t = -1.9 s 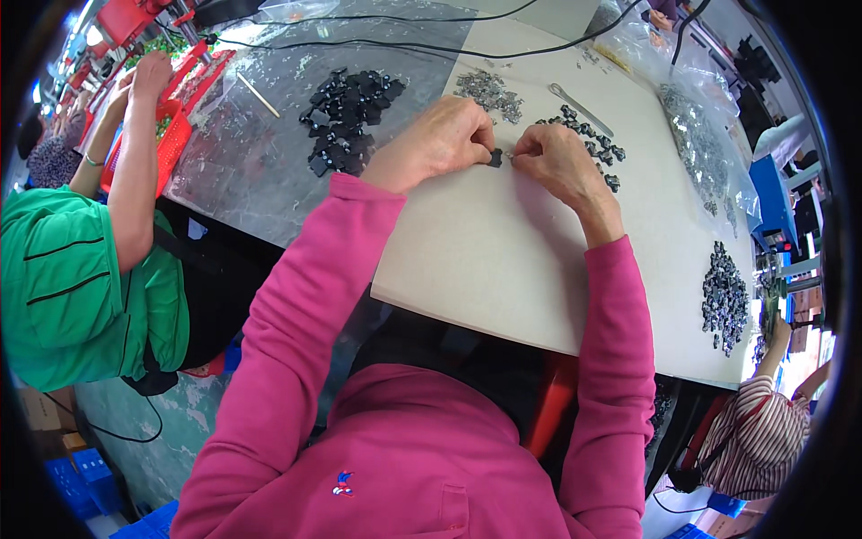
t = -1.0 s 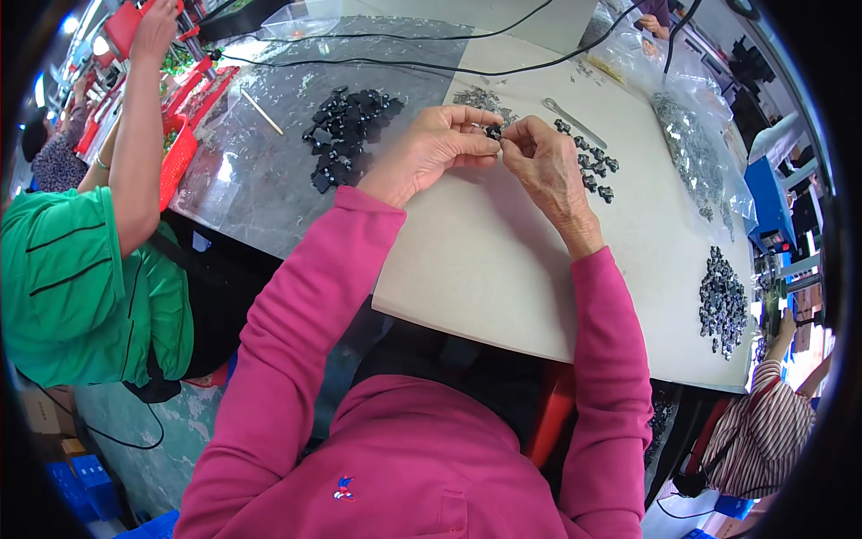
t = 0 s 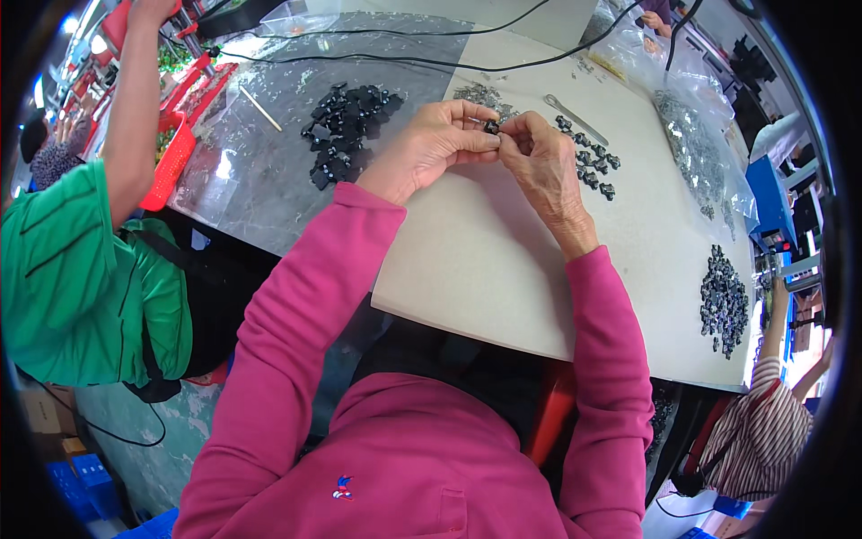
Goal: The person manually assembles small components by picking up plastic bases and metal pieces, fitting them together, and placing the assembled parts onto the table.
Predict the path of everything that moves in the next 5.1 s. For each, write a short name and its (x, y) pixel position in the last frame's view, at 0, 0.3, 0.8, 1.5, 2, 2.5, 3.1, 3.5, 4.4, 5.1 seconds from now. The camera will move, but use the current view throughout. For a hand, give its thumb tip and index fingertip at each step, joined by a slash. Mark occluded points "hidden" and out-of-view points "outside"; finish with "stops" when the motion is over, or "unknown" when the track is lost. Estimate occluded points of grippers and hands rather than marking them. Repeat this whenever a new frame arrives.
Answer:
left hand: (495, 137)/(495, 119) (495, 134)/(495, 120) (492, 131)/(494, 121) (491, 131)/(494, 122) (490, 129)/(494, 123) (488, 129)/(492, 123) (482, 121)/(487, 115) stops

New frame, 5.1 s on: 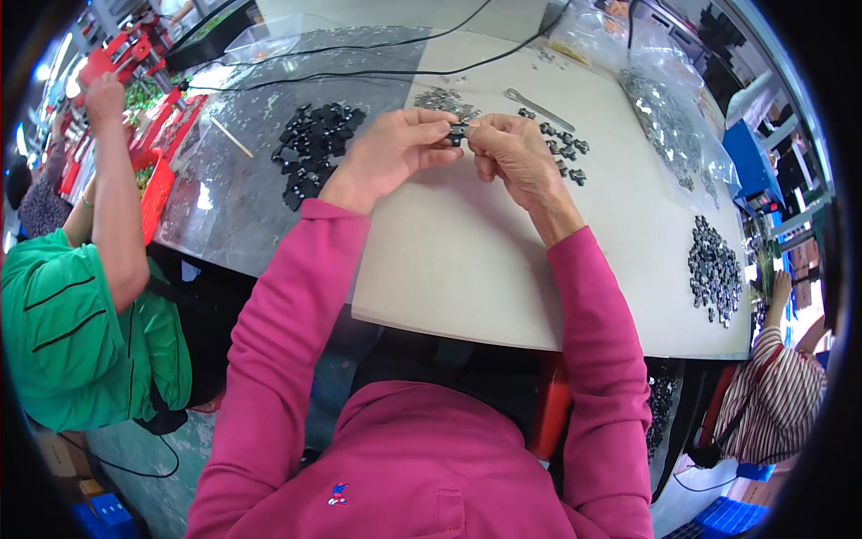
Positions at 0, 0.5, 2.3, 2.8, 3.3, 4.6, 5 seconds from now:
black plastic base: (458, 132) (547, 103) hidden hidden hidden hidden hidden
left hand: (444, 123)/(455, 123) (445, 118)/(449, 116) (599, 48)/(600, 55) (742, 327)/(731, 337) (695, 320)/(701, 329) (631, 370)/(662, 361) (768, 363)/(788, 385)
right hand: (470, 131)/(474, 142) (558, 107)/(557, 117) (795, 270)/(785, 134) (798, 223)/(790, 129) (796, 204)/(786, 129) (814, 247)/(813, 198) unknown

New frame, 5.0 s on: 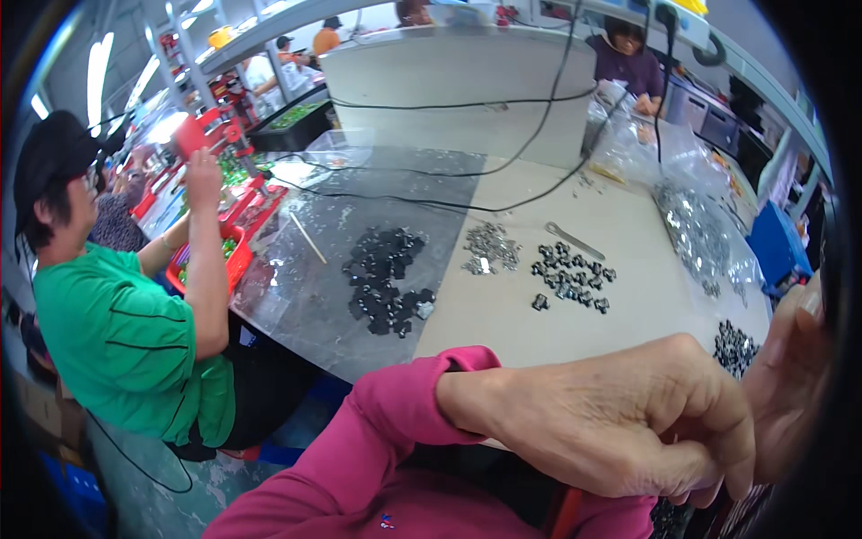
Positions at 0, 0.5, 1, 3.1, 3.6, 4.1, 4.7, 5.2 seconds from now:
left hand: (691, 471)/(719, 488) (707, 416)/(722, 435) (693, 408)/(707, 424) (698, 434)/(704, 427) (695, 424)/(698, 417) (645, 458)/(643, 450) (383, 334)/(371, 298) (408, 290)/(408, 271)

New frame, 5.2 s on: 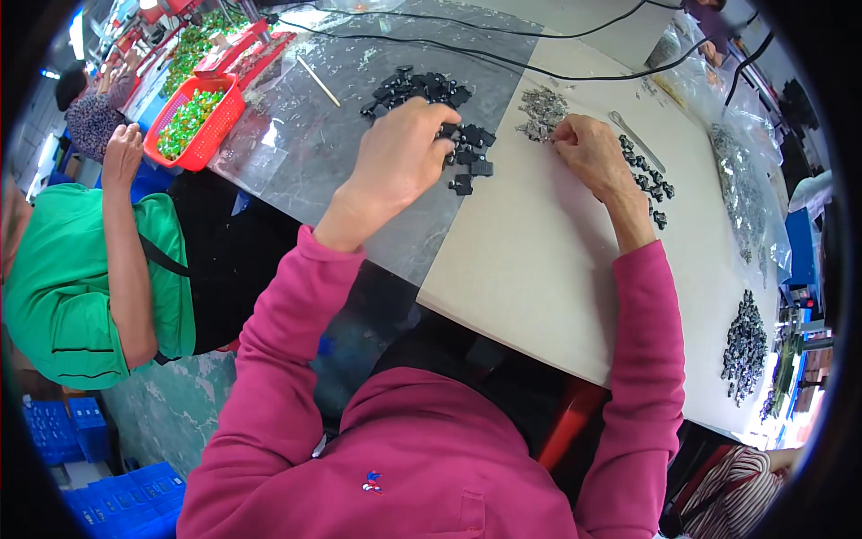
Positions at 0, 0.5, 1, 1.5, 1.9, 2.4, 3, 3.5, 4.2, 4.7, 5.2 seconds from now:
black plastic base: hidden (491, 140) (493, 145) (490, 140) (582, 147) (580, 154) (579, 154) (581, 152) (609, 150) (602, 146) (599, 145)
left hand: (450, 145)/(452, 122) (480, 138)/(481, 128) (483, 143)/(496, 136) (484, 143)/(500, 137) (576, 141)/(581, 133) (581, 159)/(589, 148) (580, 158)/(587, 150) (578, 145)/(583, 140) (588, 158)/(599, 144) (592, 155)/(599, 131) (588, 159)/(602, 136)
right hand: (566, 142)/(564, 138) (568, 139)/(570, 136) (565, 118)/(566, 124) (582, 123)/(579, 133) (597, 158)/(605, 158) (590, 165)/(600, 166) (587, 166)/(596, 165) (599, 157)/(596, 160) (613, 156)/(609, 169) stops

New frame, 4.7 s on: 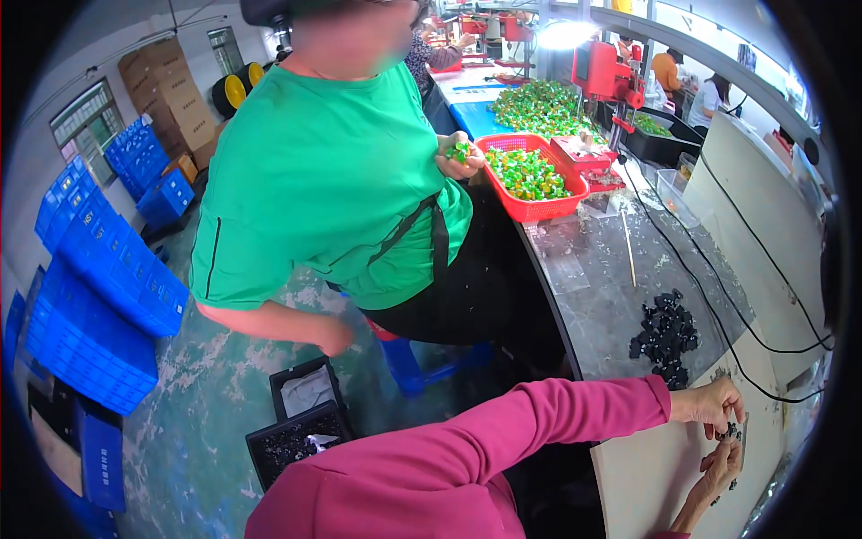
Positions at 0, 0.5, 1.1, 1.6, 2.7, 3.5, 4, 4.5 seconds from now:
left hand: (720, 435)/(734, 422) (718, 436)/(733, 427) (720, 436)/(735, 427) (725, 380)/(731, 369) (719, 423)/(726, 420) (677, 370)/(681, 364) (685, 381)/(691, 376) (704, 402)/(706, 402)
right hand: (733, 437)/(720, 449) (730, 439)/(718, 451) (727, 443)/(718, 445) (740, 456)/(740, 457) (731, 446)/(731, 442) (715, 422)/(719, 421) (722, 439)/(722, 438) (708, 442)/(710, 438)

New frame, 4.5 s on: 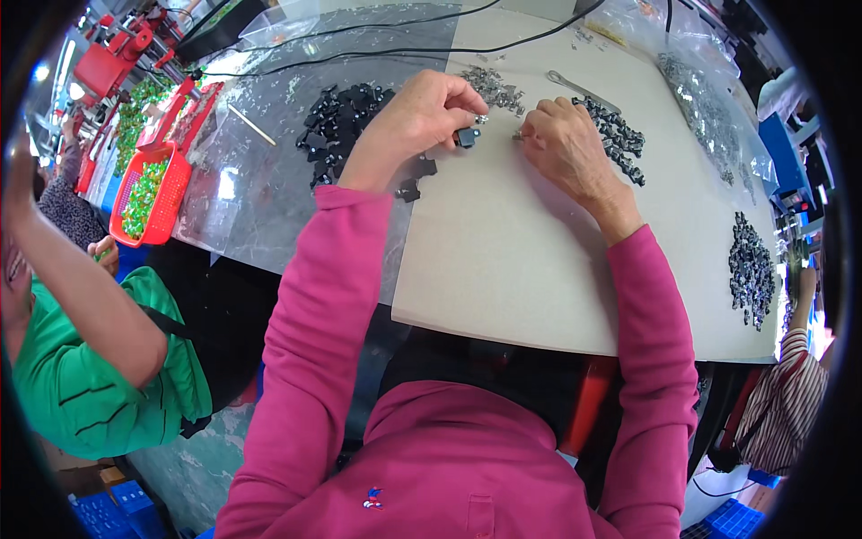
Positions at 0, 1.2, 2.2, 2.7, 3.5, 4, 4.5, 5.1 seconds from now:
black plastic base: hidden (488, 98) (510, 135) (512, 125) (507, 122) (515, 124) hidden hidden
black plastic base: (466, 137) (466, 137) (466, 137) (466, 137) (466, 137) (466, 137) (466, 137) (487, 124)
left hand: (472, 120)/(477, 117) (477, 90)/(485, 81) (506, 130)/(512, 100) (508, 121)/(510, 95) (510, 117)/(507, 89) (510, 119)/(508, 88) (451, 98)/(455, 86) (469, 142)/(464, 133)
right hand: (536, 138)/(534, 133) (539, 149)/(540, 146) (534, 126)/(534, 120) (531, 126)/(531, 120) (527, 122)/(526, 116) (530, 120)/(533, 127) (558, 121)/(561, 124) (528, 118)/(530, 112)

